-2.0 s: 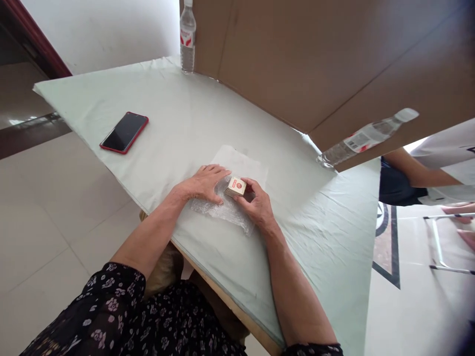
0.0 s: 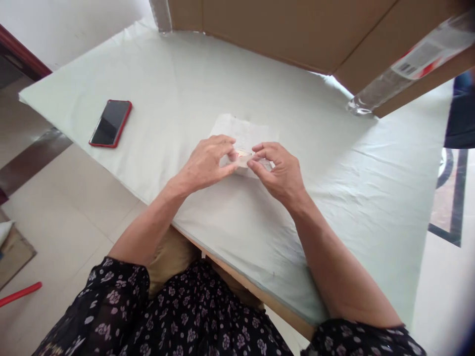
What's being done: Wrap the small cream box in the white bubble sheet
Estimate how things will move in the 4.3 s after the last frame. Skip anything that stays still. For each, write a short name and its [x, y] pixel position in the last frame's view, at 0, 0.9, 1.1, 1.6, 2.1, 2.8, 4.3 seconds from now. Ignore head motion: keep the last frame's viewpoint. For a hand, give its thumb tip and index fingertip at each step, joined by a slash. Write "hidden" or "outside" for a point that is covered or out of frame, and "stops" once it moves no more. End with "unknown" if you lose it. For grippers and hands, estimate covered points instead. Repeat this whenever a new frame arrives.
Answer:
white bubble wrap sheet: [243, 148] [245, 152] [241, 153] [242, 153] [239, 152] [242, 147] [256, 159]
left hand: [235, 166]/[233, 163] [239, 161]/[236, 165] [240, 162]/[236, 165] [218, 162]/[222, 153] [216, 164]/[206, 158] [222, 167]/[221, 164] [233, 167]/[240, 168]
right hand: [250, 162]/[249, 164] [251, 160]/[252, 162] [253, 162]/[250, 163] [241, 173]/[235, 172] [239, 172]/[234, 171] [239, 172]/[235, 171] [275, 165]/[273, 165]

